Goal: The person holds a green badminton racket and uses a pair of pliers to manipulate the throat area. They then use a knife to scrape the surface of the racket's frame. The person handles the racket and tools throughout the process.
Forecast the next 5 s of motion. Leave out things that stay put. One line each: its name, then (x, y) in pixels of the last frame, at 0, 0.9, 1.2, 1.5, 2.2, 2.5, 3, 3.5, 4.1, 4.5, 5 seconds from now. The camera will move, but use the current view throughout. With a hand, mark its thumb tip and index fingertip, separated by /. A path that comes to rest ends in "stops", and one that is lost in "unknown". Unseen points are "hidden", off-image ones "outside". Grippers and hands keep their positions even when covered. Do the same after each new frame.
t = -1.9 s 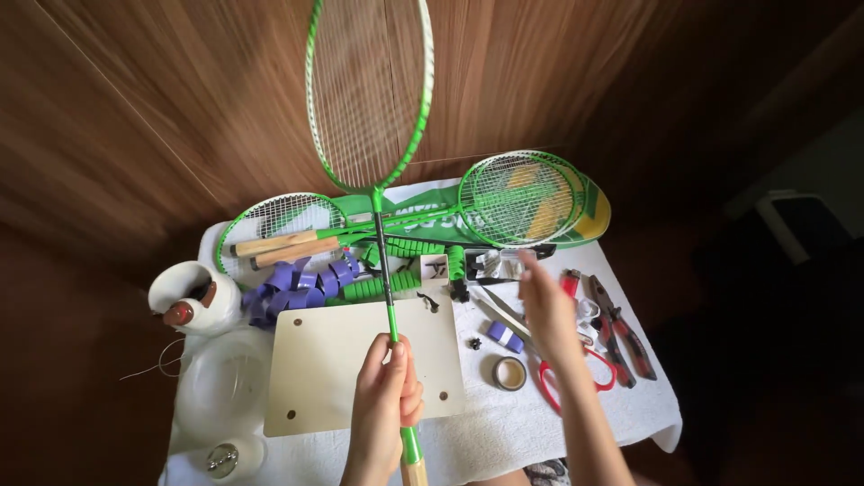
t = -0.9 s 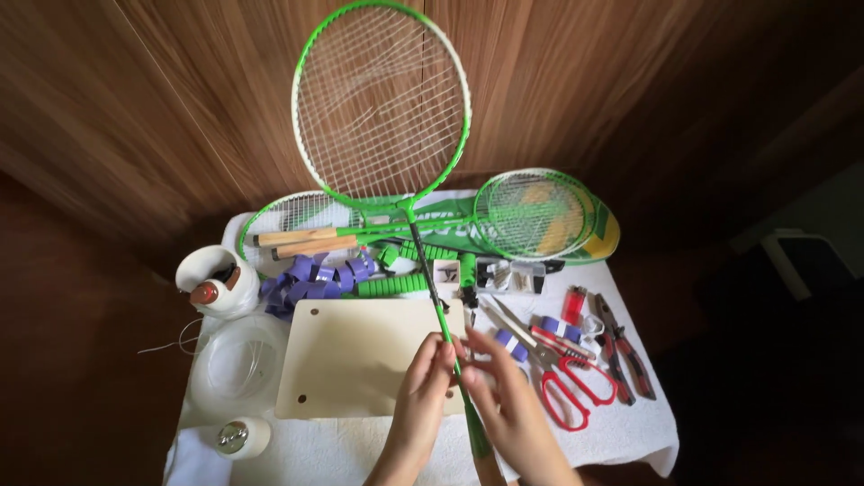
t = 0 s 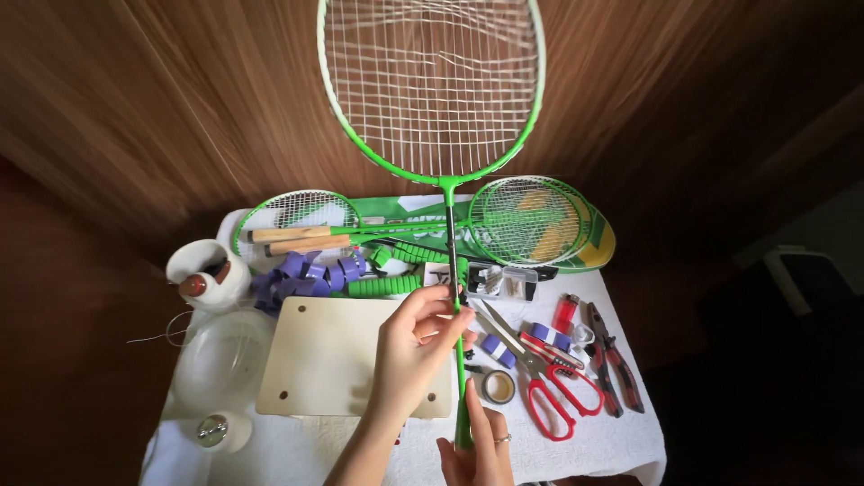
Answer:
green and white badminton racket: (448, 186) (438, 183) (447, 176) (446, 178) (454, 196) (451, 189) (438, 199) (446, 209) (438, 200) stops
black tape strip: (455, 286) (450, 281) (451, 278) (453, 284) (456, 289) (456, 290) (442, 292) (446, 295) (445, 295) (434, 298) (436, 299)
left hand: (466, 316)/(457, 295) (448, 304)/(451, 295) (438, 302)/(443, 288) (447, 307)/(448, 293) (449, 311)/(446, 303) (453, 303)/(447, 304) (434, 300)/(442, 309) (436, 309)/(444, 311) (449, 310)/(434, 301) (429, 305)/(428, 310) (430, 311)/(433, 313)
right hand: (446, 444)/(472, 387) (447, 429)/(471, 383) (438, 427)/(465, 385) (444, 425)/(469, 381) (451, 453)/(464, 401) (452, 438)/(471, 390) (444, 472)/(447, 418) (445, 464)/(447, 417) (449, 443)/(464, 400) (438, 468)/(451, 418) (436, 470)/(448, 420)

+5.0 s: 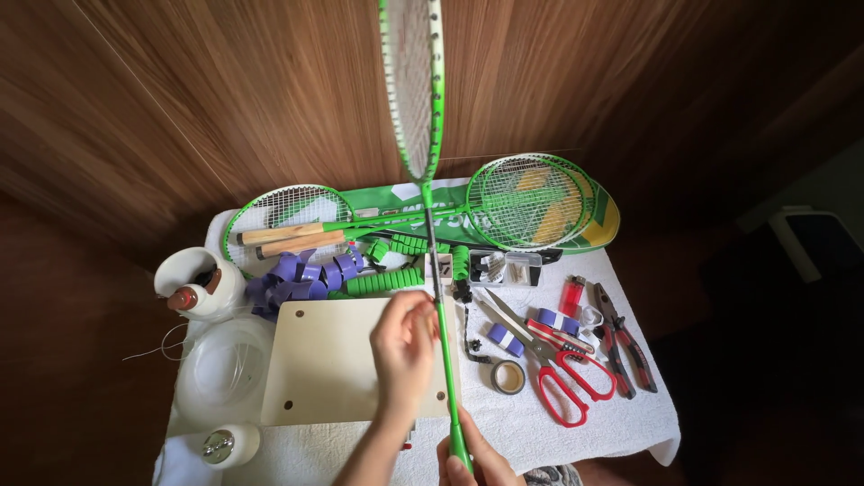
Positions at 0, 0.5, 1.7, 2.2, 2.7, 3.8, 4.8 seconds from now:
green and white badminton racket: (427, 189) (422, 183) (466, 194) (443, 203) (429, 208) (490, 245) (479, 234)
black tape strip: (437, 290) (442, 300) (476, 306) (455, 302) (447, 311) (475, 336) (473, 327)
left hand: (432, 306)/(435, 307) (437, 320)/(437, 307) (468, 325)/(481, 317) (444, 318)/(450, 313) (429, 304)/(448, 313) (470, 378)/(483, 405) (456, 363)/(473, 364)
right hand: (449, 462)/(457, 410) (475, 475)/(449, 420) unknown

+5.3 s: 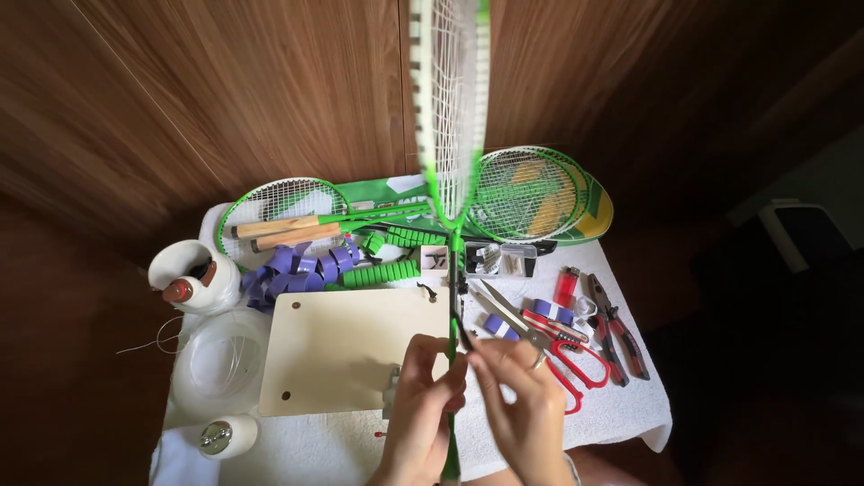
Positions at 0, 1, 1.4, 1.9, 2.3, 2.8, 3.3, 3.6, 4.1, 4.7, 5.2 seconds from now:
black tape strip: (463, 335) (460, 350) (461, 321) (462, 324) (465, 333) (470, 330) (455, 340) (449, 339) (463, 322) (460, 318) (458, 308)
left hand: (462, 368)/(451, 356) (460, 361)/(450, 356) (459, 365)/(444, 359) (453, 355)/(466, 358) (454, 353)/(444, 352) (447, 336)/(461, 313) (452, 345)/(448, 329) (448, 341)/(438, 322) (441, 325)/(461, 306) (442, 323)/(438, 310) (442, 332)/(461, 322)
right hand: (477, 360)/(477, 339) (472, 379)/(471, 357) (508, 330)/(532, 276) (465, 333)/(470, 328) (464, 345)/(473, 338) (463, 341)/(469, 336) (455, 355)/(467, 349) (449, 360)/(463, 353) (475, 348)/(487, 347) (490, 362)/(495, 361) (462, 319)/(469, 272)

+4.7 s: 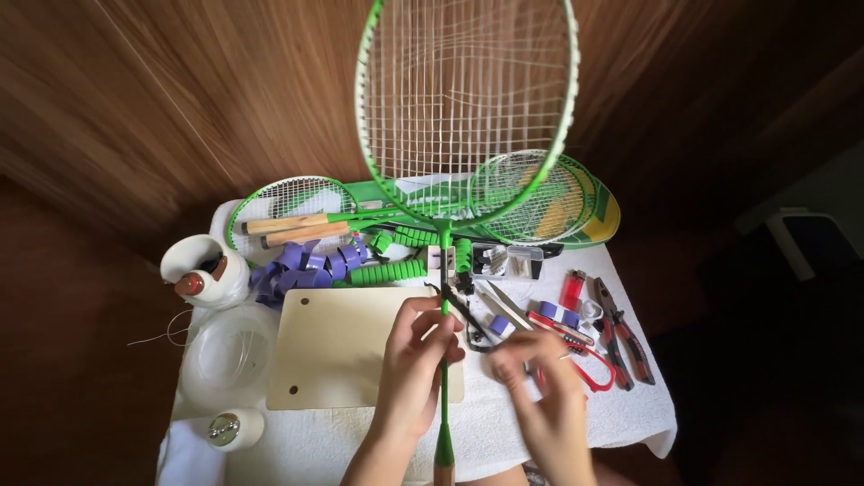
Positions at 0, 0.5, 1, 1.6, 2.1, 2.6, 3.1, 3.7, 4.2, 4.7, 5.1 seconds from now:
green and white badminton racket: (445, 229) (468, 236) (474, 241) (450, 268) (455, 267) (477, 286) (414, 264) (428, 269) (430, 272) (432, 274) (421, 276)
black tape strip: (466, 316) (460, 306) (468, 308) (466, 327) (467, 327) (480, 336) (586, 353) (490, 287) (481, 288) (474, 289) (485, 289)
left hand: (447, 320)/(444, 308) (448, 329)/(467, 319) (461, 341)/(473, 322) (469, 339)/(463, 317) (459, 339)/(456, 310) (473, 344)/(470, 344) (424, 326)/(421, 321) (435, 333)/(433, 327) (437, 337)/(436, 329) (437, 337)/(436, 330) (429, 337)/(428, 328)
right hand: (495, 360)/(499, 359) (468, 316)/(476, 270) (470, 322)/(483, 322) (473, 341)/(483, 341) (467, 329)/(477, 331) (479, 359)/(488, 358) (568, 341)/(558, 337) (492, 296)/(496, 288) (476, 348)/(460, 309) (465, 298)/(470, 274) (476, 300)/(482, 282)

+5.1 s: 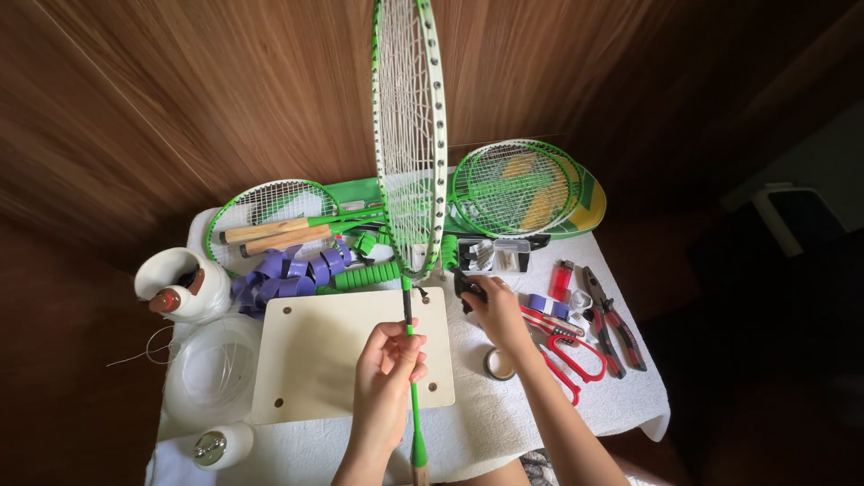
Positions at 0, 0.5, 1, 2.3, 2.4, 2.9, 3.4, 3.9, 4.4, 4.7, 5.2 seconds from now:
green and white badminton racket: (406, 278) (405, 281) (405, 281) (413, 281) (412, 281) (406, 284) (410, 282) (414, 283) (453, 275) (496, 272) (439, 235)
black tape strip: (471, 289) (480, 291) (499, 298) (467, 347) stops
crumpled black tape wad: (463, 290) (462, 312) (462, 312) (462, 312) (462, 312) (462, 312) (457, 311) (477, 253) stops
left hand: (417, 340)/(416, 330) (415, 343)/(416, 333) (414, 345)/(415, 333) (423, 343)/(421, 337) (423, 343)/(420, 338) (417, 345)/(417, 337) (421, 346)/(421, 338) (425, 346)/(424, 338) (446, 342)/(448, 334) (479, 345)/(478, 340) (461, 316)/(448, 300)
right hand: (466, 296)/(472, 277) (483, 295)/(479, 282) (488, 302)/(488, 297) (470, 350)/(461, 326) (473, 345)/(465, 327) (482, 330)/(478, 305) (462, 314)/(463, 301) (481, 255)/(483, 240) (485, 312)/(466, 303) (486, 334)/(476, 307) (450, 398)/(437, 373)

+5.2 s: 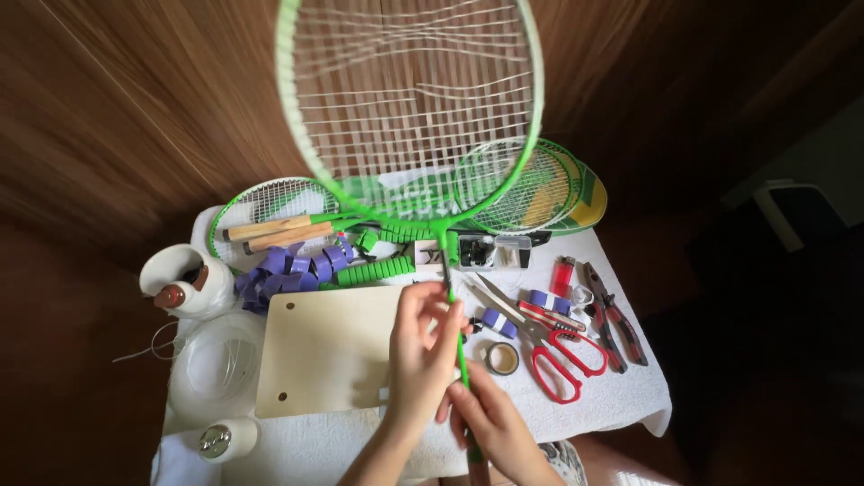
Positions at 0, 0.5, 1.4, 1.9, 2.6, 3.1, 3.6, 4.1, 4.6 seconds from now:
green and white badminton racket: (440, 229) (482, 246) (478, 257) (482, 259) (467, 276) (462, 273) (483, 269) (463, 272) (449, 273)
left hand: (461, 308)/(449, 292) (476, 301)/(476, 295) (480, 320)/(467, 304) (467, 313)/(469, 307) (460, 316)/(465, 319) (452, 316)/(460, 325) (435, 315)/(449, 288) (457, 310)/(469, 313) (448, 310)/(461, 311)
right hand: (451, 391)/(438, 366) (468, 392)/(471, 357) (465, 400)/(473, 363) (477, 402)/(471, 389) (476, 403)/(453, 402) (476, 402)/(466, 398) (476, 395)/(480, 388) (469, 395)/(460, 392) (471, 396)/(453, 405)

